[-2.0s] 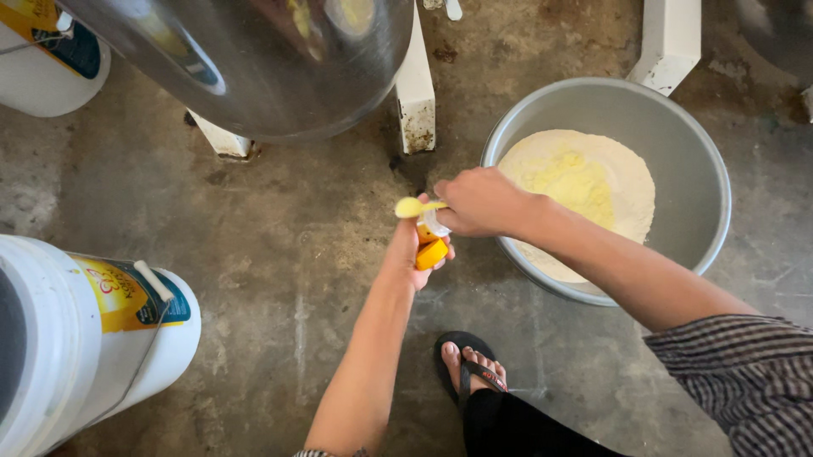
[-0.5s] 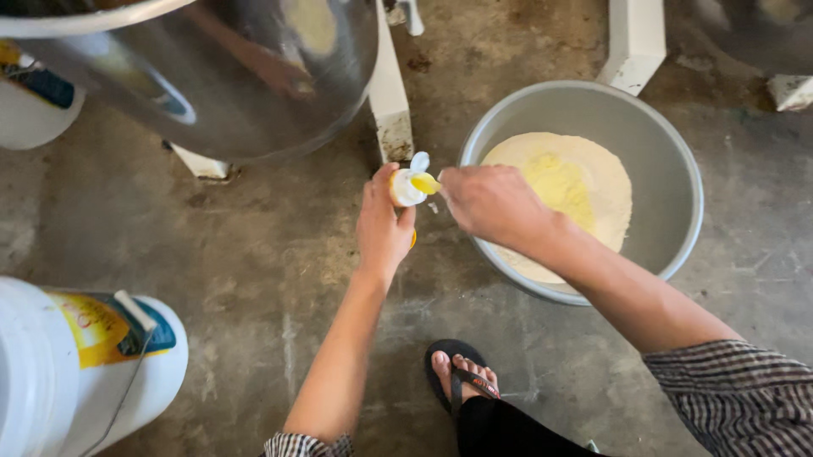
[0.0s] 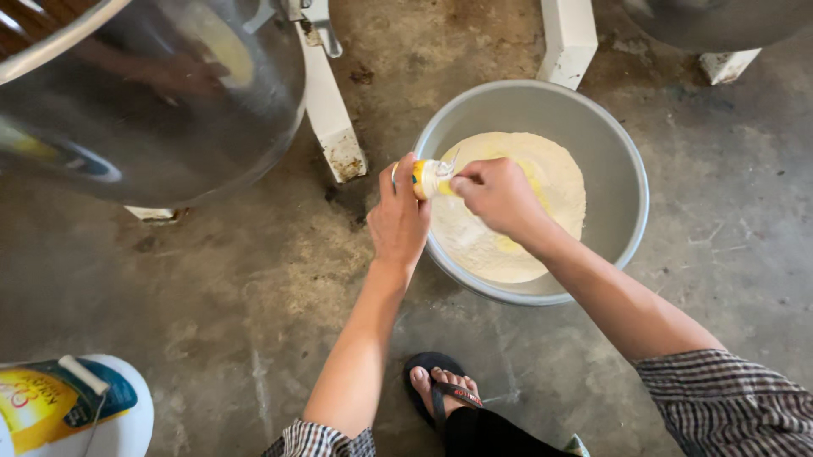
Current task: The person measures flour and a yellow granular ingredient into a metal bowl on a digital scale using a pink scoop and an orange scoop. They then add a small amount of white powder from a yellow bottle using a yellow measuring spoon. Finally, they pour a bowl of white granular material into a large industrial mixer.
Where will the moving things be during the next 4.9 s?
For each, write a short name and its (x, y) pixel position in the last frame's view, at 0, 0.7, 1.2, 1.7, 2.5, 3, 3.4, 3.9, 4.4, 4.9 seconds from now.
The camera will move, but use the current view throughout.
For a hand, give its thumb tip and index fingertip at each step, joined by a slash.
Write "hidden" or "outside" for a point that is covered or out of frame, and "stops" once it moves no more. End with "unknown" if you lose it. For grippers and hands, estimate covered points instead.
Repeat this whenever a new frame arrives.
small yellow powder bottle: (428, 179) (459, 174) (435, 159) (466, 170) (510, 158) (506, 188) (488, 198) (351, 238) outside outside
yellow measuring spoon: (448, 187) (480, 175) (507, 191) (485, 181) (503, 139) (516, 111) (466, 146) (330, 177) (96, 435) outside
orange-yellow bottle cap: (406, 245) (453, 227) (436, 215) (470, 210) (522, 202) (526, 162) (498, 193) (374, 215) (166, 434) outside
left hand: (420, 192)/(408, 156) (458, 192)/(456, 147) (437, 178)/(429, 135) (458, 186)/(465, 141) (544, 174)/(509, 131) (521, 192)/(514, 187) (500, 216)/(479, 181) (344, 284)/(306, 254) outside outside
right hand: (455, 181)/(457, 185) (504, 192)/(494, 179) (519, 194)/(517, 188) (501, 179)/(498, 177) (527, 164)/(500, 156) (535, 131)/(536, 127) (491, 149)/(492, 149) (344, 188)/(347, 187) (117, 446)/(132, 432) outside

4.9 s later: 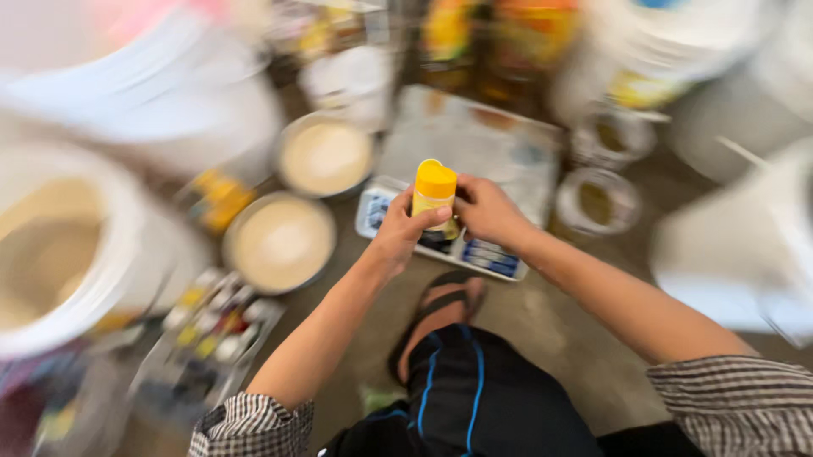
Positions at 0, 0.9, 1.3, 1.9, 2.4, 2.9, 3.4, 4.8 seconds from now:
small yellow powder bottle: (433, 199) (273, 335) (205, 393) (205, 393) hidden hidden hidden hidden
yellow measuring spoon: (432, 165) (161, 405) (161, 405) (161, 405) hidden hidden hidden hidden
orange-yellow bottle cap: (436, 180) (262, 328) (190, 389) (190, 389) hidden hidden hidden hidden
round metal bowl of granules: (280, 242) (280, 242) (280, 242) (298, 241) (417, 133) (566, 148) (781, 287) hidden
round metal bowl of granules: (325, 155) (325, 155) (325, 155) (325, 155) (319, 161) (319, 152) hidden outside
left hand: (446, 212)/(443, 187) (138, 336)/(146, 323) (294, 287)/(292, 280) (262, 270)/(282, 265) (292, 179)/(305, 187) (359, 147)/(359, 160) (443, 123)/(444, 134) outside
right hand: (448, 198)/(442, 198) (201, 323)/(192, 307) (340, 258)/(342, 272) (348, 249)/(343, 250) (472, 160)/(461, 155) (630, 198)/(604, 198) outside unknown

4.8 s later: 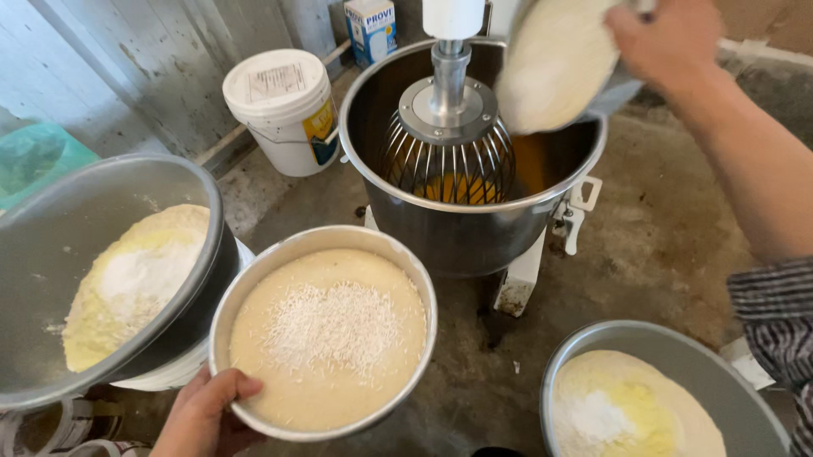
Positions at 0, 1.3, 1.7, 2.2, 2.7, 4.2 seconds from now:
round metal bowl of granules: (569, 57) (512, 83) (507, 106) (500, 103) hidden (417, 329)
round metal bowl of granules: (324, 333) (365, 284) (362, 287) (361, 285) (349, 270) (328, 268)
left hand: (252, 377)/(253, 352) (310, 314)/(314, 310) (306, 315)/(309, 312) (305, 315)/(308, 311) (294, 304)/(298, 296) (273, 308)/(280, 295)
right hand: (615, 16)/(637, 10) (562, 77)/(590, 49) (526, 107)/(545, 56) (542, 93)/(567, 71) unknown

